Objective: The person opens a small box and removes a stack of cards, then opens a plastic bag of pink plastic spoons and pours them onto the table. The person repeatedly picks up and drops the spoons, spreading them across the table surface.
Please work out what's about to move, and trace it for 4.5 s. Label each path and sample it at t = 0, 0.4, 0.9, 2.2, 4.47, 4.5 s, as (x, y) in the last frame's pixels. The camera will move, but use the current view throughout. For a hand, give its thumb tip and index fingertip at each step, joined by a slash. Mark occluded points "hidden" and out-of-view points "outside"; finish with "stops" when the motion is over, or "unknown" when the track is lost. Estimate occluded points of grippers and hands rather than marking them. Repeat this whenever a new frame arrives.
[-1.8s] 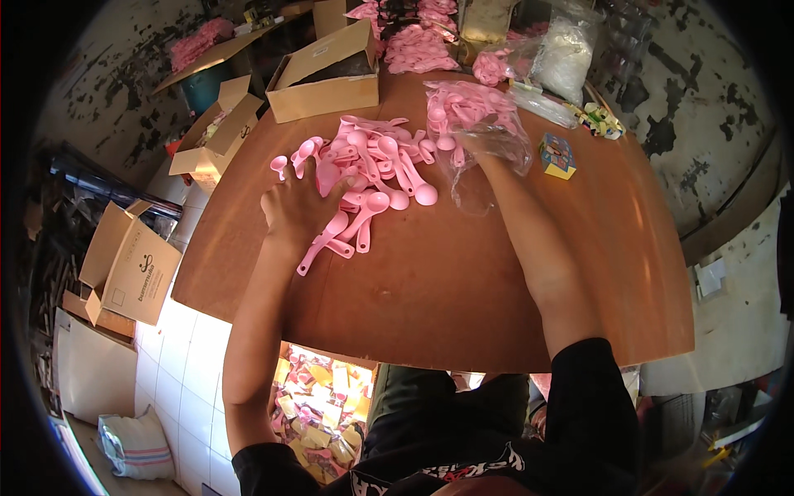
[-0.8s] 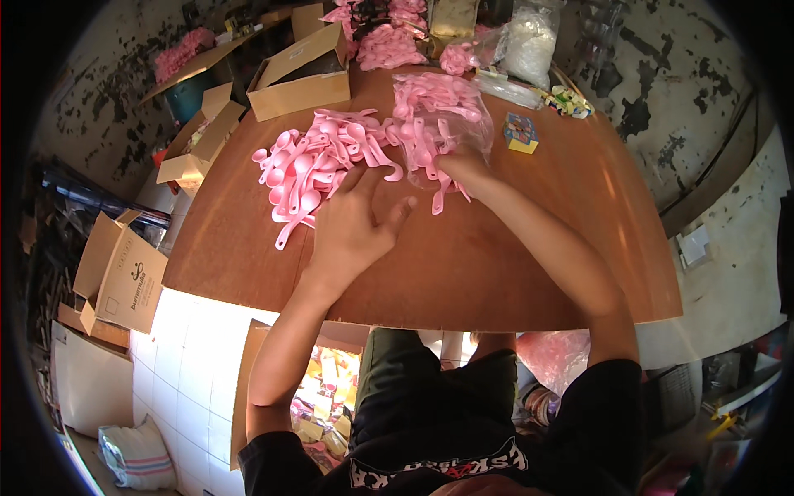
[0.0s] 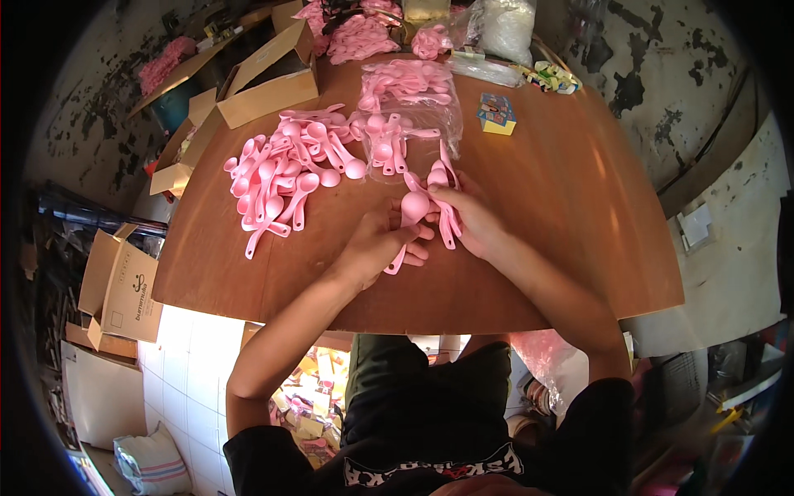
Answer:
bunch of pink plastic spoons: (434, 201) (425, 197) (417, 199) (288, 121) hidden hidden
left hand: (417, 226)/(417, 209) (413, 176)/(420, 187) (417, 185)/(419, 178) (290, 121)/(253, 114) (483, 208)/(463, 171) (484, 210)/(466, 174)
right hand: (433, 187)/(432, 176) (424, 203)/(424, 178) (413, 213)/(416, 186) (292, 133)/(294, 110) (464, 178)/(465, 171) (464, 178)/(465, 171)

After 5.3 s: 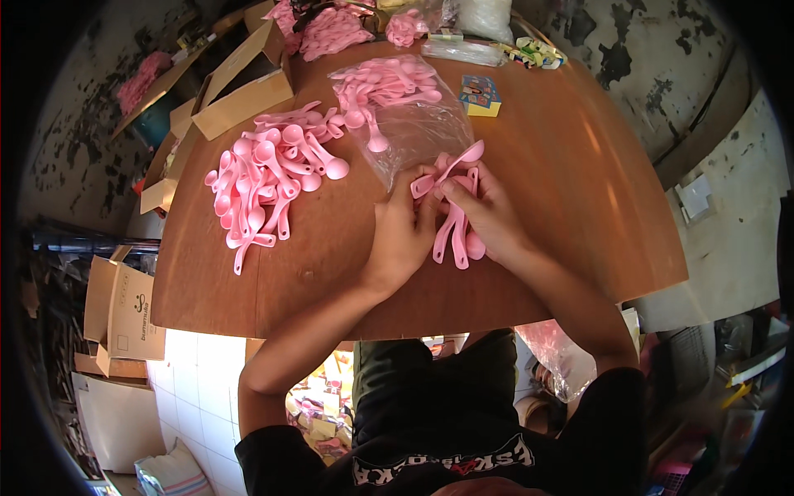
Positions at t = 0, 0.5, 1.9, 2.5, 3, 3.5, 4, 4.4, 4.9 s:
clear plastic bag of pink spoons: (399, 110) (399, 110) (399, 110) (400, 112) (404, 102) (399, 106) (395, 109) (381, 128) (381, 128)
bunch of pink plastic spoons: (455, 205) (460, 218) (314, 126) hidden hidden hidden hidden hidden hidden
pink plastic spoon: hidden hidden hidden (339, 240) (347, 243) (346, 243) (345, 243) (337, 238) (394, 228)
bunch of pink plastic spoons: hidden hidden hidden hidden hidden hidden (379, 146) (433, 189) (462, 208)
left hand: (437, 188)/(432, 172) (391, 177)/(389, 156) (257, 163)/(212, 141) (347, 247)/(351, 248) (355, 253)/(357, 257) (354, 253)/(356, 255) (354, 252)/(355, 256) (348, 230)/(352, 228) (400, 202)/(411, 209)
right hand: (449, 179)/(445, 168) (438, 193)/(455, 175) (280, 86)/(273, 101) (430, 167)/(425, 153) (356, 105)/(368, 101) (356, 120)/(356, 102) (402, 161)/(381, 136) (431, 190)/(421, 165) (470, 212)/(453, 197)

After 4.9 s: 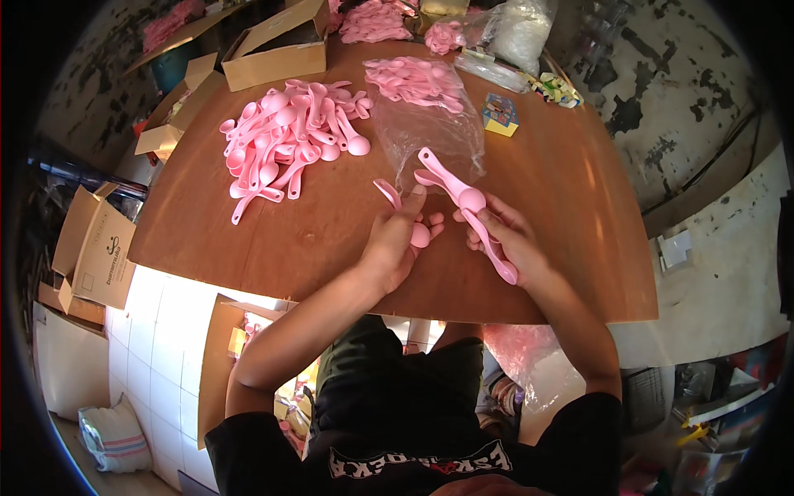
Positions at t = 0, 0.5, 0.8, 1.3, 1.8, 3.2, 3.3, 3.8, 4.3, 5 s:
pink plastic spoon: (402, 211) (360, 191) (354, 211) (229, 96) hidden hidden hidden hidden hidden hidden
bunch of pink plastic spoons: (469, 206) (436, 230) (449, 232) (341, 103) hidden hidden hidden hidden hidden hidden
bunch of pink plastic spoons: hidden hidden hidden hidden hidden hidden hidden (427, 171) (436, 169) (495, 189)
left hand: (414, 188)/(422, 197) (392, 181)/(392, 175) (384, 210)/(385, 201) (260, 116)/(244, 100) (282, 106)/(265, 96) (354, 257)/(346, 214) (352, 256)/(344, 214) (345, 254)/(337, 215) (364, 253)/(356, 212) (443, 247)/(452, 209)
right hand: (476, 211)/(461, 195) (452, 249)/(441, 217) (455, 231)/(437, 205) (336, 78)/(327, 71) (318, 89)/(326, 86) (394, 142)/(416, 115) (393, 142)/(421, 110) (412, 165)/(422, 130) (430, 181)/(440, 169) (502, 201)/(475, 169)

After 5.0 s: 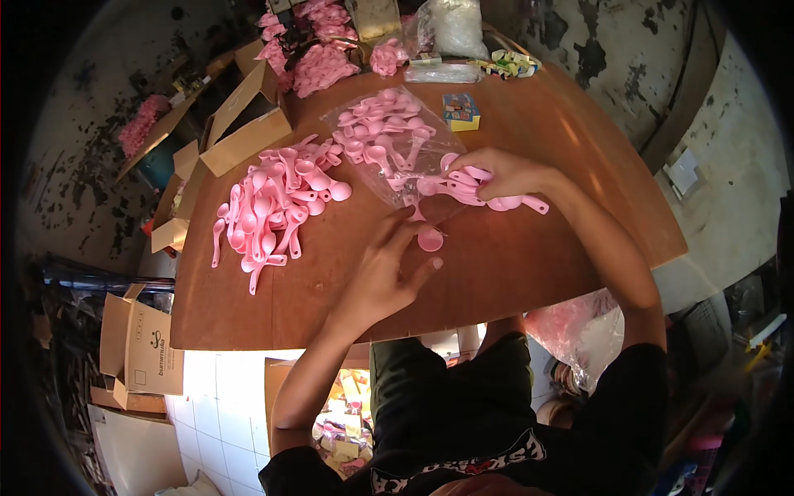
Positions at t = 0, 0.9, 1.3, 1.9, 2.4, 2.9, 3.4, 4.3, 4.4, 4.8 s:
bunch of pink plastic spoons: (471, 187) (531, 188) (558, 190) (420, 148) (267, 158) (267, 148) hidden hidden hidden hidden
pink plastic spoon: hidden hidden hidden hidden hidden hidden (337, 111) (361, 267) stops
left hand: (433, 261)/(428, 224) (513, 187)/(505, 185) (494, 178)/(495, 180) (376, 163)/(381, 165) (268, 170)/(253, 175) (258, 166)/(237, 164) (273, 175)/(240, 165) (376, 285)/(381, 278) (375, 285)/(380, 277) (371, 286)/(375, 281)
right hand: (482, 196)/(446, 176) (553, 199)/(517, 178) (552, 184)/(525, 157) (407, 126)/(392, 104) (266, 146)/(260, 131) (281, 138)/(272, 128) (317, 99)/(310, 95) (438, 197)/(427, 176) (422, 183)/(415, 158) (400, 172)/(407, 159)

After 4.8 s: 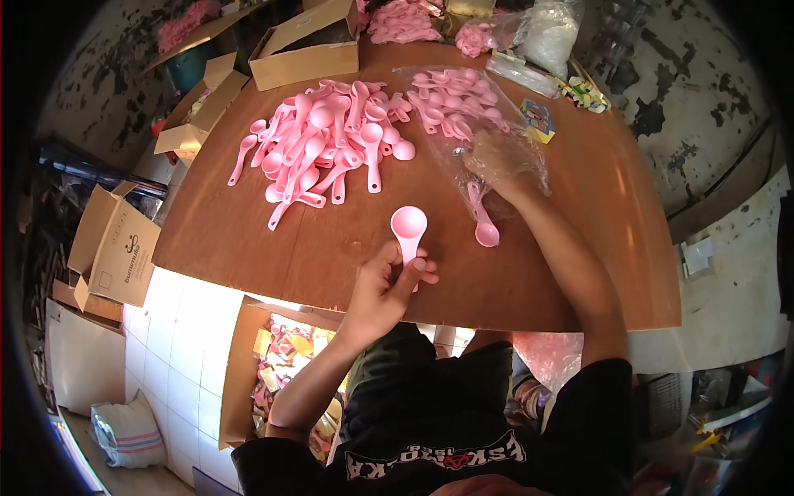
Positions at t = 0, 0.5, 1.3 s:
clear plastic bag of pink spoons: (471, 126) (474, 128) (462, 139)
pink plastic spoon: (409, 241) (393, 244) (360, 252)
pink plastic spoon: (483, 219) (493, 225) (404, 231)
left hand: (420, 261)/(422, 256) (477, 254)/(482, 234) (353, 256)/(365, 243)
right hand: (469, 154)/(477, 145) (492, 180)/(494, 174) (548, 255)/(544, 242)

